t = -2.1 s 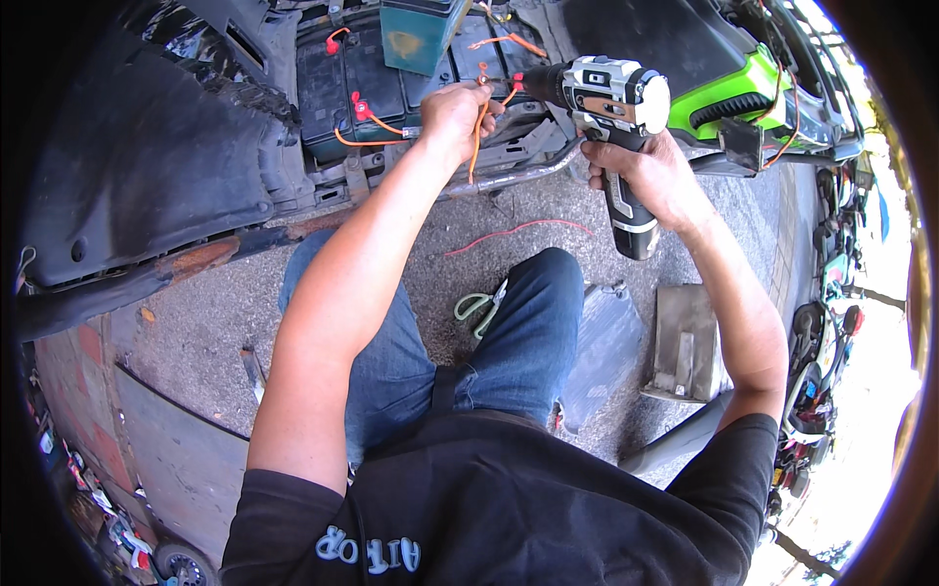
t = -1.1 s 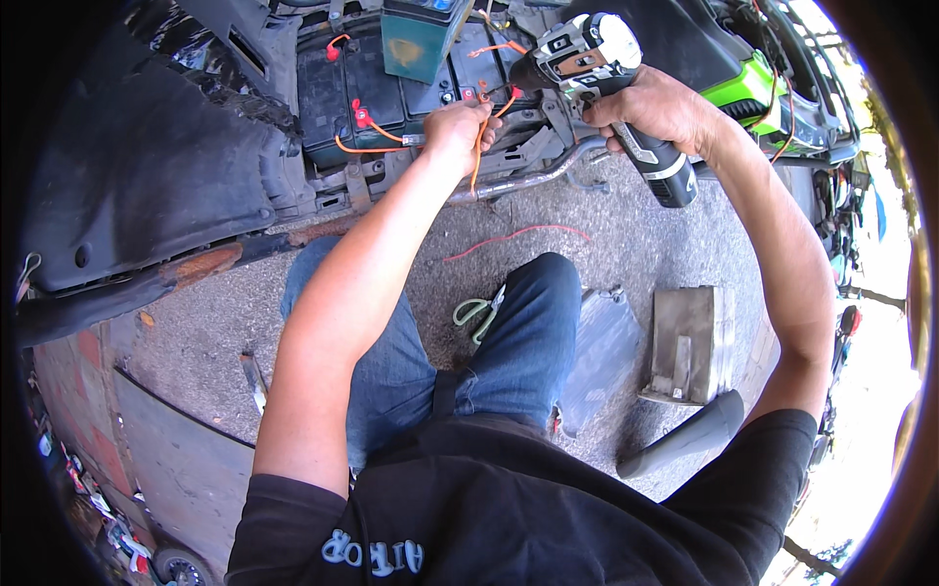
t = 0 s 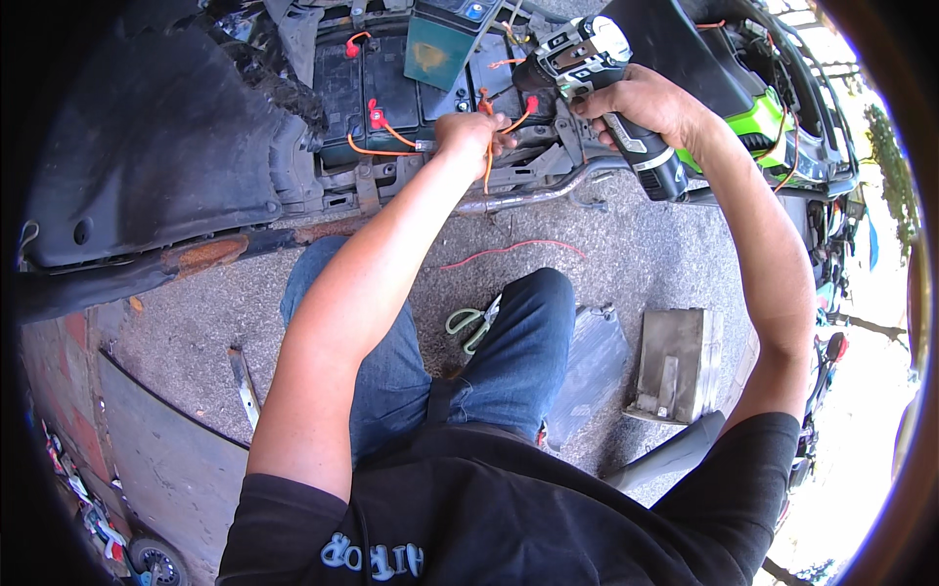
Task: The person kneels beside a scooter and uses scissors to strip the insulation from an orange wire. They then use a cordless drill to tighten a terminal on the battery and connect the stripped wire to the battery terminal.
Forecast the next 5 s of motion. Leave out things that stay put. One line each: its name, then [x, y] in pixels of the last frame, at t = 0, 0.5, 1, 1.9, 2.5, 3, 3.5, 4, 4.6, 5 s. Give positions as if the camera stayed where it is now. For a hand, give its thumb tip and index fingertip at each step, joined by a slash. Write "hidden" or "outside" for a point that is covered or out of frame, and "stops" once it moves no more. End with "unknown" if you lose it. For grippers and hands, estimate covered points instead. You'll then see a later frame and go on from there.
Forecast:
black and white cordless drill: [600, 79] [588, 68] [585, 60] [581, 55] [681, 113] [610, 321] [539, 345] [578, 379] hidden hidden
short orange wire with stripped end: [490, 146] [493, 149] [489, 151] [487, 117] [485, 109] [513, 124] [499, 103] [512, 112] [510, 105] [502, 95]
left hand: [502, 114]/[499, 119] [501, 115]/[500, 121] [500, 118]/[502, 124] [499, 122]/[507, 137] [499, 126]/[505, 126] [518, 119]/[520, 112] [507, 107]/[499, 106] [520, 114]/[511, 107] [513, 108]/[505, 107] [504, 99]/[497, 105]
right hand: [580, 110]/[580, 115] [580, 109]/[582, 111] [579, 104]/[579, 105] [587, 103]/[584, 98] [642, 142]/[639, 110] [589, 330]/[599, 326] [529, 356]/[545, 347] [587, 159]/[592, 153] [521, 90]/[524, 93] [512, 82]/[509, 88]

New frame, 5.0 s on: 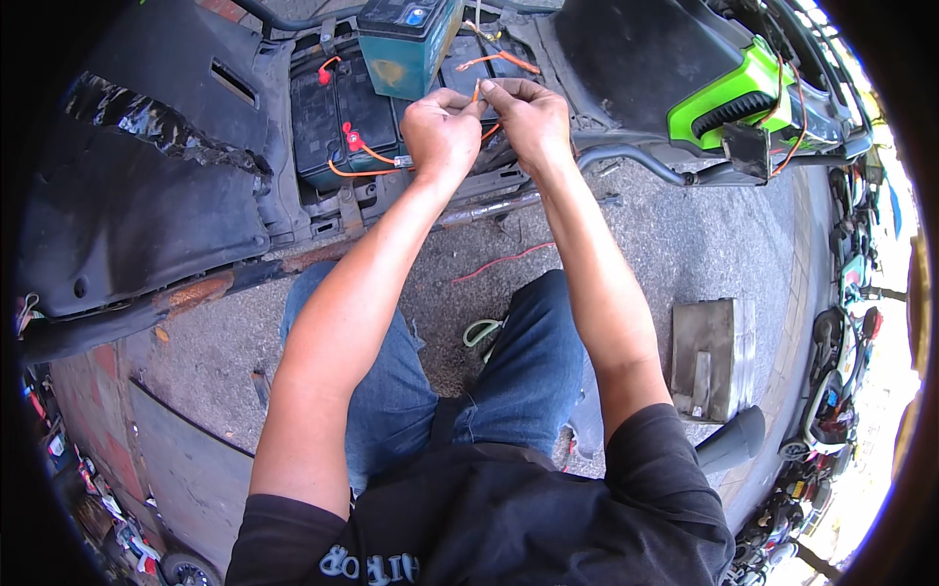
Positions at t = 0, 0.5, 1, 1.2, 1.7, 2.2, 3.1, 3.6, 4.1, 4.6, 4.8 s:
short orange wire with stripped end: [475, 97] [475, 104] [470, 122] [465, 117] [459, 103] [465, 79] [466, 90] stops
left hand: [479, 101]/[474, 108] [485, 106]/[482, 91] [477, 101]/[478, 90] [470, 96]/[462, 84] [464, 87]/[459, 80] [473, 79]/[465, 68] [480, 88]/[475, 93] [480, 92]/[468, 92] [487, 87]/[480, 91] stops
right hand: [480, 81]/[480, 89] [488, 96]/[485, 102] [490, 92]/[483, 99] [485, 70]/[473, 77] [469, 68]/[462, 75] [482, 80]/[475, 88] [485, 81]/[478, 91] [491, 88]/[493, 99] [494, 91]/[491, 94] [502, 96]/[497, 97] [501, 98]/[496, 98]

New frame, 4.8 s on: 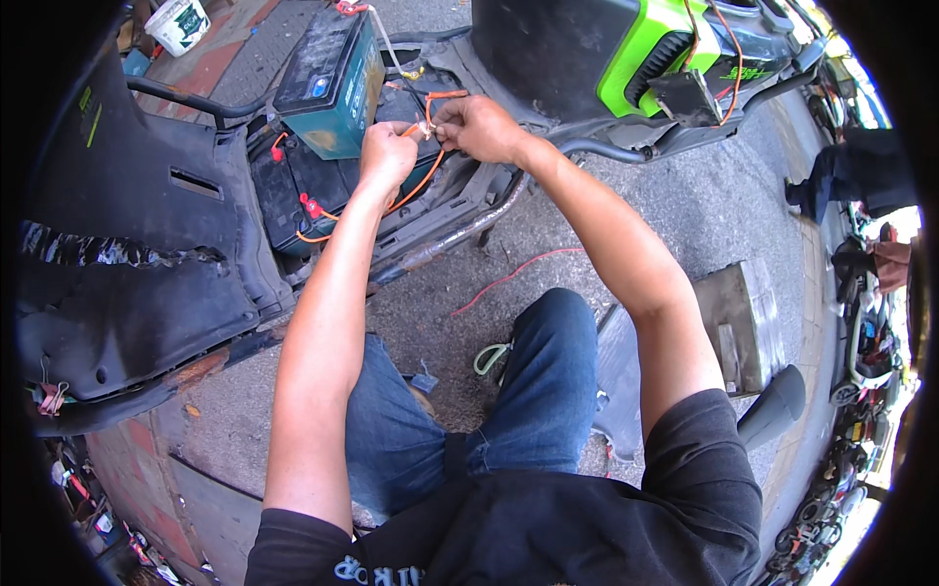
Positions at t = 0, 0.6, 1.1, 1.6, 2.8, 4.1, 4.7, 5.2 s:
short orange wire with stripped end: [409, 130] [414, 134] [411, 137] [420, 138] [416, 115] [409, 110] [407, 141] [406, 147]
left hand: [424, 127]/[421, 132] [420, 133]/[423, 131] [424, 134]/[429, 131] [431, 140]/[424, 132] [427, 118]/[404, 113] [416, 107]/[414, 94] [412, 100]/[412, 96] [413, 93]/[406, 101]
right hand: [438, 130]/[435, 132] [438, 132]/[437, 135] [431, 135]/[432, 132] [446, 122]/[444, 118] [433, 99]/[444, 95] [424, 106]/[423, 108] [419, 106]/[415, 105] [416, 108]/[418, 104]

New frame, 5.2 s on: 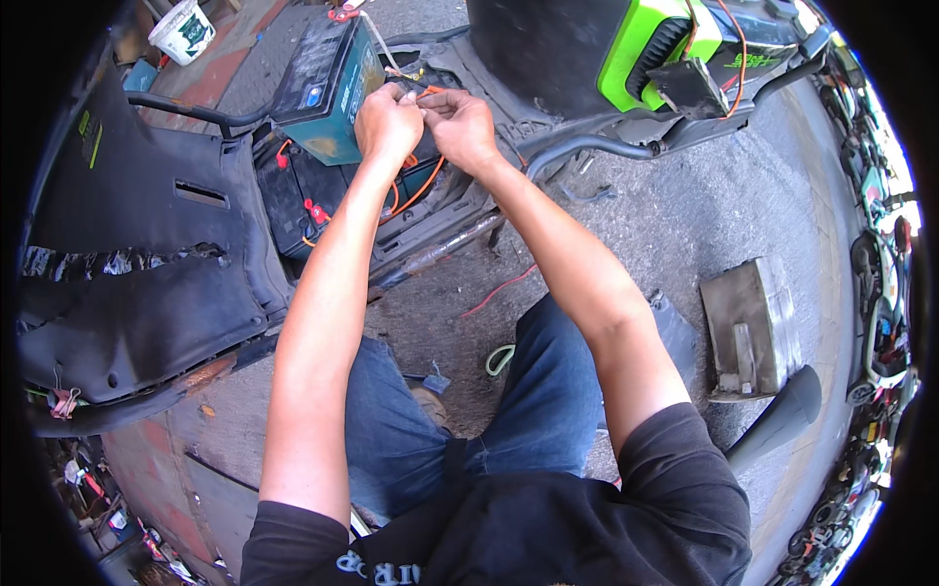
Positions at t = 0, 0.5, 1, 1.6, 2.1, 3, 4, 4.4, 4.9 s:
left hand: [413, 96]/[407, 104] [408, 97]/[413, 110] [414, 98]/[419, 110] [421, 104]/[422, 116] [417, 100]/[421, 113] [418, 105]/[415, 122] [412, 107]/[404, 111] [414, 103]/[418, 115] [405, 127]/[416, 113]
right hand: [418, 110]/[419, 106] [432, 112]/[427, 105] [422, 109]/[420, 113] [438, 130]/[426, 114] [431, 106]/[427, 119] [440, 127]/[428, 113] [421, 119]/[421, 122] [416, 118]/[415, 126] [416, 118]/[413, 128]

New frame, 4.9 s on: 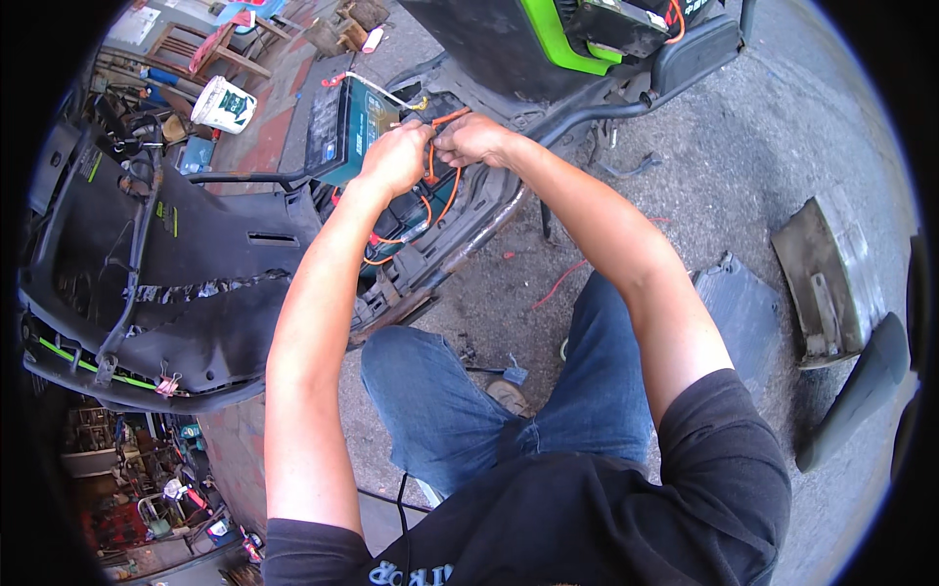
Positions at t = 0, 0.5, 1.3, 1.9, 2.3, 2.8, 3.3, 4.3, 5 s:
short orange wire with stripped end: [431, 157] [432, 158] [430, 166] [429, 160] [430, 163] [433, 167] [429, 164] [435, 162] [425, 186]
left hand: [421, 152]/[427, 137] [425, 140]/[427, 134] [424, 137]/[416, 141] [426, 143]/[434, 126] [417, 150]/[421, 145] [424, 143]/[428, 156] [422, 144]/[418, 149] [428, 144]/[422, 135] [417, 150]/[415, 153]

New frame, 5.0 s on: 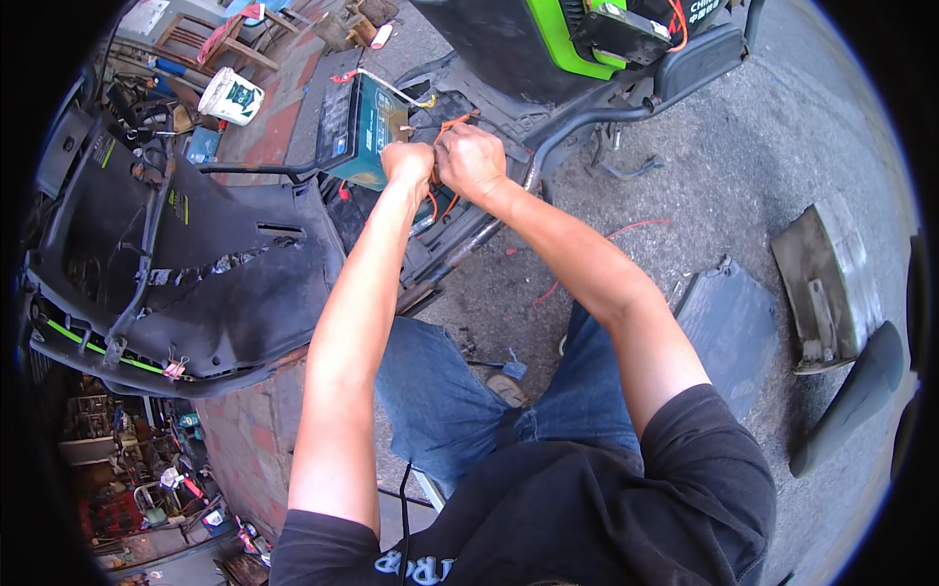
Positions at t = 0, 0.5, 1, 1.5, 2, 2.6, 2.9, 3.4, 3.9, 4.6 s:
short orange wire with stripped end: [431, 182] [427, 162] [441, 163] [442, 167] [442, 167] [442, 167] [442, 167] [442, 167] [442, 167] hidden
short black wire with ring terminal: hidden hidden hidden [488, 119] [373, 147] [404, 204] [415, 195] [410, 213] [423, 231] [422, 241]
left hand: [425, 147]/[423, 150] [423, 147]/[430, 147] [440, 139]/[440, 144] [405, 172]/[412, 170] [354, 156]/[374, 144] [372, 181]/[398, 184] [397, 184]/[406, 170] [388, 193]/[421, 168] [404, 178]/[438, 171] [373, 181]/[406, 182]
right hand: [439, 148]/[445, 148] [430, 167]/[436, 151] [472, 148]/[479, 136] [482, 122]/[496, 115] [382, 151]/[390, 150] [427, 223]/[429, 216] [430, 216]/[431, 212] [520, 232]/[521, 232] [583, 243]/[585, 251] [540, 286]/[547, 288]

